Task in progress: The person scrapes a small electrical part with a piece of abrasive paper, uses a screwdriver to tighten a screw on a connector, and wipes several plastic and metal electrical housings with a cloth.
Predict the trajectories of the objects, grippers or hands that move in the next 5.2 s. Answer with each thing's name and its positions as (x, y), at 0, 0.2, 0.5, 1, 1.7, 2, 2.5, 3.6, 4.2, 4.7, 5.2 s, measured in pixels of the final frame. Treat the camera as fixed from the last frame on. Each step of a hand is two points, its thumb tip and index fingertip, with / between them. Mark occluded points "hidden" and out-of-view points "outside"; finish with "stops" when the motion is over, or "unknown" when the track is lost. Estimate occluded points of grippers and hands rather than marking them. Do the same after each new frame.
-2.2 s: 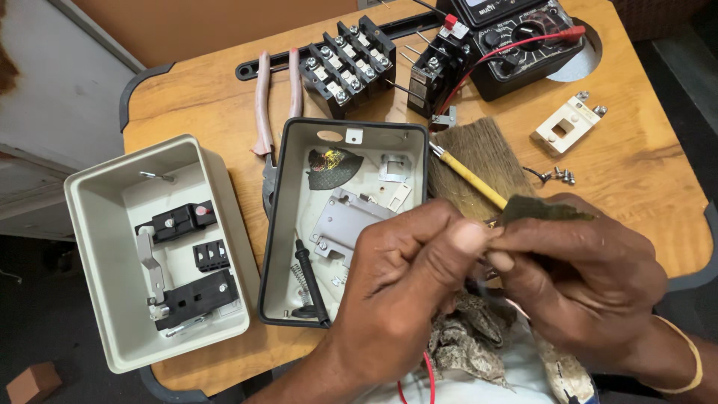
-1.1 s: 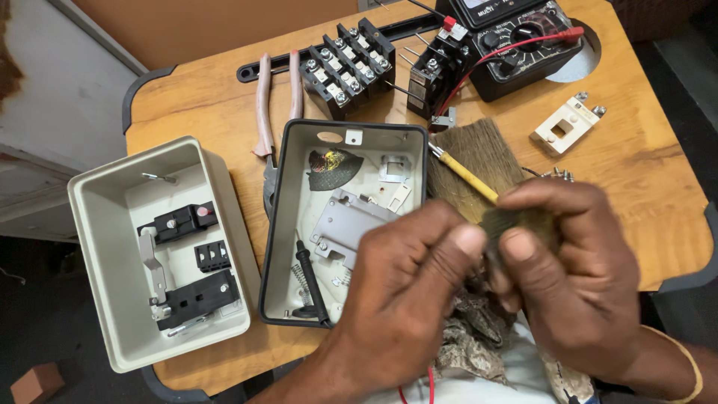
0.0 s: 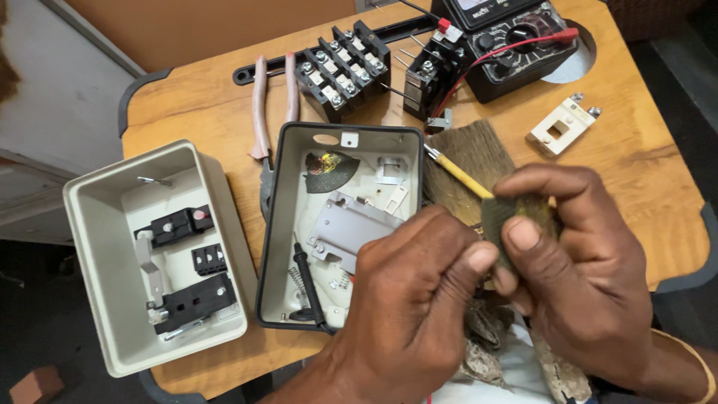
dark green abrasive paper piece: (516, 224) (515, 221) (516, 223) (514, 225) (507, 219) (501, 231) (516, 222) (499, 240) (500, 232) (521, 219) (542, 178)
left hand: (484, 247)/(484, 269) (490, 259)/(490, 275) (491, 251)/(481, 268) (475, 251)/(466, 267) (487, 246)/(475, 267) (479, 250)/(471, 262) (446, 235)/(452, 257) (469, 227)/(472, 251) (465, 232)/(460, 255) (450, 225)/(457, 254) (467, 228)/(471, 236)
right hand: (525, 232)/(508, 194) (527, 222)/(509, 187) (529, 225)/(503, 191) (527, 225)/(494, 193) (525, 215)/(501, 186) (518, 229)/(492, 201) (531, 224)/(514, 192) (510, 237)/(493, 209) (517, 229)/(495, 201) (529, 215)/(523, 185) (538, 188)/(542, 160)

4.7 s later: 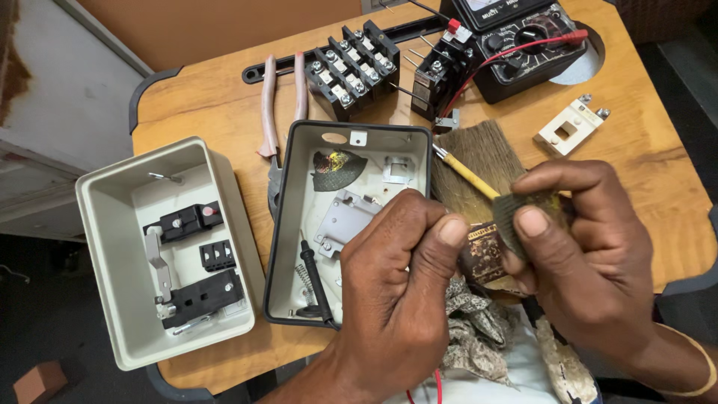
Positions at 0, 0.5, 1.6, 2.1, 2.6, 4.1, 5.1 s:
dark green abrasive paper piece: (524, 219) (544, 179) hidden (576, 216) stops
bent black wire link: (538, 173) (538, 173) (538, 173) (553, 173) (579, 186) (593, 213) (576, 174)
left hand: (454, 223)/(460, 253) (471, 226)/(474, 234) (515, 253)/(508, 254) (521, 252)/(513, 250) (549, 246)/(557, 233) (534, 271)/(570, 242) (567, 248)/(586, 222)
right hand: (532, 215)/(525, 186) (541, 189)/(545, 162) (557, 193)/(569, 161) (578, 182)/(584, 169) (605, 207)/(617, 182) (601, 234)/(584, 204) (575, 205)/(574, 189)

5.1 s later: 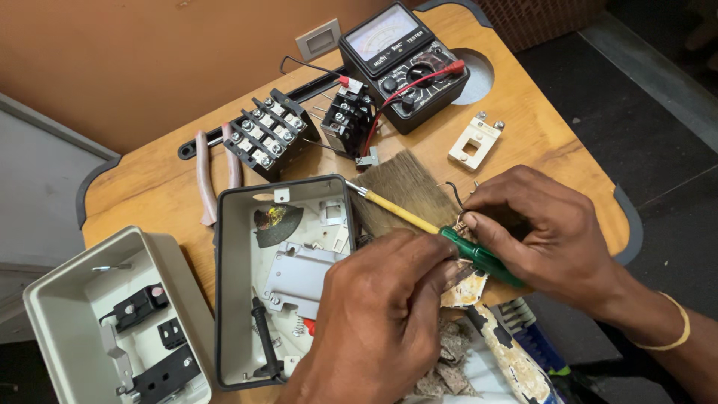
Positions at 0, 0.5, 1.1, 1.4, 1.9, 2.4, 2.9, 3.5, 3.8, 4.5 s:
bent black wire link: (457, 198) hidden hidden hidden (377, 227) stops
grey metal mounting plate: (300, 281) (300, 281) (300, 281) (300, 281) (300, 281) (300, 281) (293, 279) (303, 199) (388, 122) (484, 166)
left hand: (446, 271)/(453, 245) (435, 245)/(443, 215) (463, 219)/(456, 206) (426, 201)/(441, 168) (225, 330)/(237, 286) (245, 334)/(236, 317) (239, 348)/(232, 325) (233, 345)/(224, 319) (288, 338)/(283, 304) (249, 339)/(245, 306)
right hand: (472, 222)/(469, 207) (472, 231)/(465, 215) (480, 225)/(478, 210) (468, 219)/(462, 190) (445, 209)/(448, 184) (326, 284)/(315, 250) (328, 299)/(267, 247) (333, 215)/(340, 195) (411, 74)/(418, 71) (487, 127)/(488, 131)

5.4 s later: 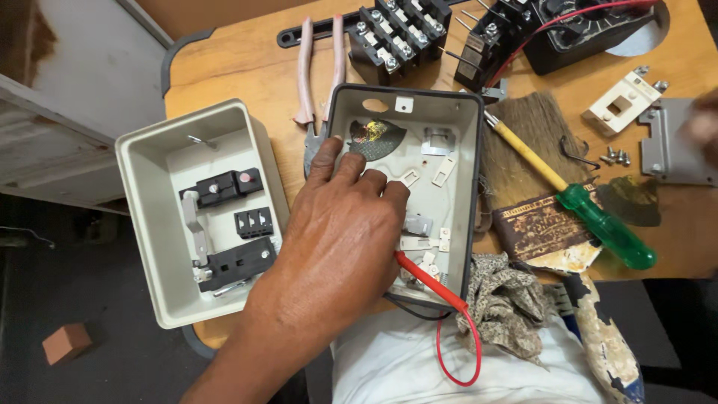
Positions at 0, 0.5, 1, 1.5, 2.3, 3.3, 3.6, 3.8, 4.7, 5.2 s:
speckled beige cloth rag: (505, 305) (500, 311) (599, 298) (548, 284) (538, 281) (577, 196) (544, 233) (535, 246) (680, 188) (659, 123)
small flat cream plastic piece: hidden hidden hidden hidden hidden (461, 185) (469, 184) (476, 183) (509, 179) (539, 211)
left hand: (376, 236)/(387, 206) (372, 232)/(378, 211) (382, 240)/(380, 200) (379, 237)/(380, 198) (359, 235)/(386, 194) (456, 198)/(452, 197) (501, 213)/(505, 225) (505, 220)/(501, 229) (485, 194)/(485, 217) (520, 217)/(507, 240)
right hand: (639, 142)/(670, 99) (528, 326)/(506, 283) (590, 276)/(578, 246) (594, 263)/(551, 230) (580, 267)/(540, 235) (601, 206)/(596, 149) (543, 224)/(533, 194) (575, 234)/(549, 197) (578, 207)/(571, 179) (621, 155)/(599, 121)

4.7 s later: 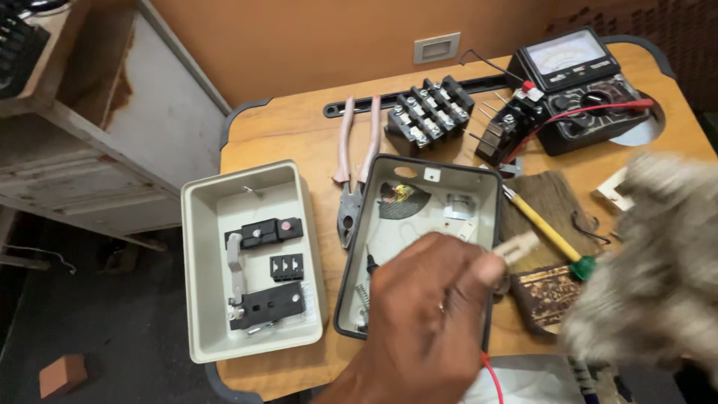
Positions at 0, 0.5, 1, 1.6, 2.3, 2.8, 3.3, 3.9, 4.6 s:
speckled beige cloth rag: (656, 264) (614, 217) (537, 300) (538, 301) (571, 276) (529, 280) (524, 279) (505, 270) (498, 273)
small flat cream plastic piece: (515, 248) (541, 276) hidden hidden hidden hidden hidden hidden hidden
left hand: (496, 259)/(497, 278) (525, 280)/(515, 299) (519, 289)/(553, 269) (548, 321)/(556, 289) (526, 299)/(522, 303) (538, 284)/(529, 268) (507, 284)/(503, 267) (508, 281)/(505, 255) (518, 295)/(508, 231)
right hand: (579, 273)/(571, 247) (610, 231)/(590, 201) (559, 282)/(537, 254) (560, 297)/(549, 254) (581, 271)/(554, 235) (563, 262)/(540, 228) (543, 276)/(522, 243) (542, 265)/(517, 235) (531, 266)/(502, 233)

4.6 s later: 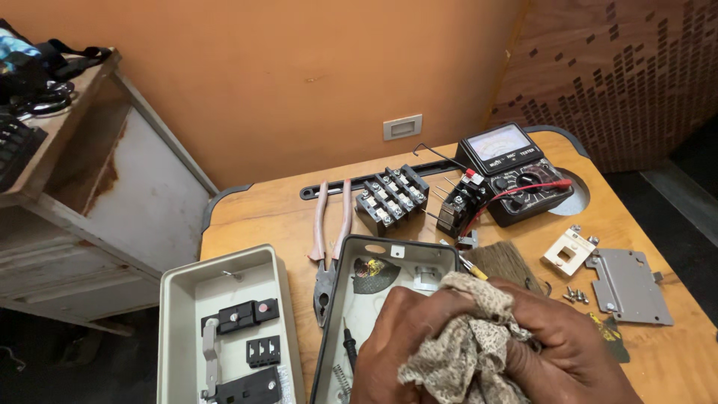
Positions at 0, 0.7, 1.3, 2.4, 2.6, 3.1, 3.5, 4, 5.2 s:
speckled beige cloth rag: (466, 342) (474, 347) (476, 350) (472, 358) (480, 360) (480, 365) (470, 360) (474, 353) (475, 341)
left hand: (479, 365)/(464, 306) (479, 371)/(473, 306) (466, 361)/(457, 330) (442, 377)/(444, 341) (434, 371)/(451, 349) (428, 368)/(441, 353) (428, 355)/(439, 332) (422, 366)/(436, 342) (411, 369)/(425, 345)
right hand: (493, 335)/(467, 303) (500, 342)/(468, 305) (492, 340)/(458, 308) (491, 355)/(450, 315) (493, 339)/(460, 317) (488, 337)/(456, 325) (498, 354)/(451, 311) (497, 347)/(457, 317) (492, 353)/(467, 328)

